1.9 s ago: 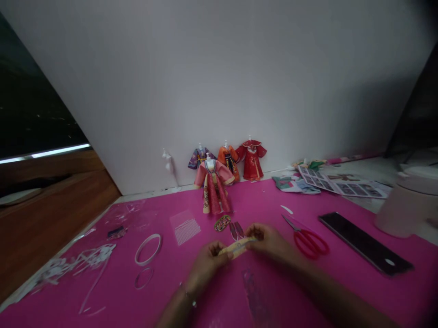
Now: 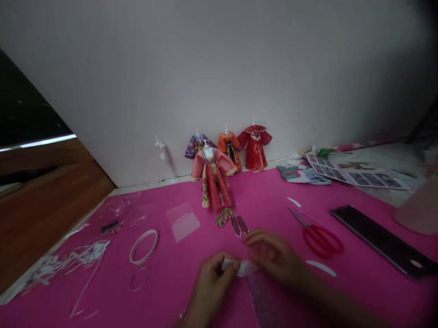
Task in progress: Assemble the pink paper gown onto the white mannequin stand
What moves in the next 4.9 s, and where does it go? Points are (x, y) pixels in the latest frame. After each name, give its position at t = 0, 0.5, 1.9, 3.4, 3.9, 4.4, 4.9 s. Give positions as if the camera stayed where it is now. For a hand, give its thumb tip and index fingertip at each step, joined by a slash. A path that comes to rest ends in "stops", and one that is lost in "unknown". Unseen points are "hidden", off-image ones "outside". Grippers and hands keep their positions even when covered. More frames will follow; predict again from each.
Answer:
yellow paper sash strip: (240, 266) (241, 265) (245, 252) (241, 253) (241, 253) (245, 249) (245, 249)
purple patterned paper panel: (262, 301) (262, 301) (262, 301) (273, 314) (257, 297) stops
left hand: (240, 263)/(240, 272) (232, 258)/(234, 262) (223, 255)/(224, 260) (249, 299)/(255, 305) (251, 298)/(256, 307) (244, 276)/(250, 261) (238, 271)/(247, 258)
right hand: (251, 261)/(244, 250) (252, 266)/(252, 267) (263, 245)/(255, 236) (282, 320)/outside (254, 298)/(247, 279) outside (255, 261)/(251, 263)

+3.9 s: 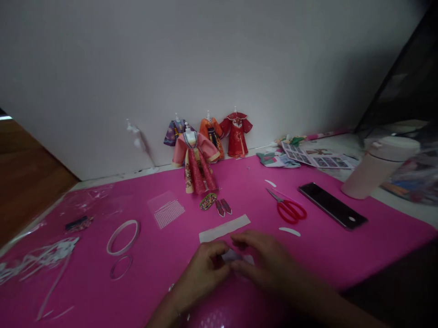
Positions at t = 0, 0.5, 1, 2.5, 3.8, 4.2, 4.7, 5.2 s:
left hand: (234, 264)/(238, 270) (227, 248)/(233, 235) (222, 246)/(230, 235) (228, 251)/(236, 238) (230, 274)/(243, 251) (229, 276)/(243, 250) (232, 278)/(242, 247) (236, 276)/(243, 248)
right hand: (236, 262)/(231, 248) (263, 290)/(264, 297) (237, 235)/(233, 238) (252, 218)/(251, 219) (251, 221)/(250, 220) (251, 222)/(250, 219) (250, 217)/(250, 217) (249, 216)/(246, 216)

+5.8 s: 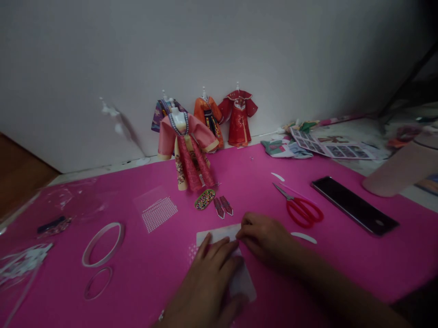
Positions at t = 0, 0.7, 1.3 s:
left hand: (241, 299)/(247, 263) (224, 266)/(228, 249) (221, 260)/(225, 257)

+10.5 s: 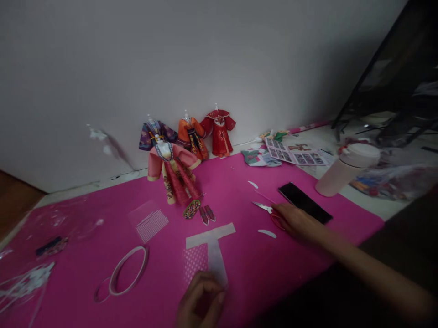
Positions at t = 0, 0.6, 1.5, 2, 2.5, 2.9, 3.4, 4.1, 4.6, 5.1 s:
left hand: (222, 290)/(219, 301) (220, 286)/(219, 298) (210, 263)/(213, 267) (206, 241)/(212, 242) (207, 240)/(211, 245) (212, 257)/(215, 261) (214, 264)/(216, 259) (215, 264)/(217, 253) stops
right hand: (276, 217)/(270, 211) (273, 221)/(272, 223) (231, 257)/(230, 262) (217, 231)/(215, 236) (219, 231)/(216, 236) (218, 232)/(216, 237) (216, 234)/(217, 238) (215, 236)/(218, 237) stops

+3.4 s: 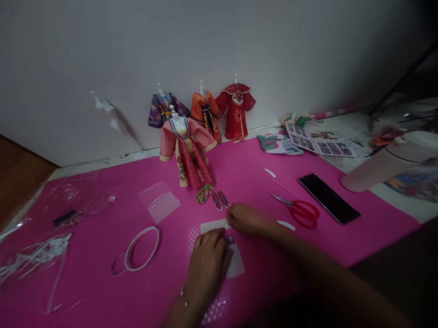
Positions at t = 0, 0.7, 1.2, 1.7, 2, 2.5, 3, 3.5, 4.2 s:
left hand: (228, 249)/(229, 244) (228, 249)/(230, 239) (227, 249)/(230, 238) (227, 248)/(229, 237) (225, 249)/(229, 238) (226, 253)/(231, 242) (220, 222)/(224, 218) (222, 224)/(217, 231) (232, 229)/(222, 239)
right hand: (230, 221)/(230, 224) (228, 223)/(231, 224) (226, 225)/(229, 221) (226, 223)/(229, 220) (231, 221)/(228, 219) (234, 216)/(232, 212) (236, 220)/(234, 220) (230, 225)/(229, 214) (232, 231)/(232, 219)

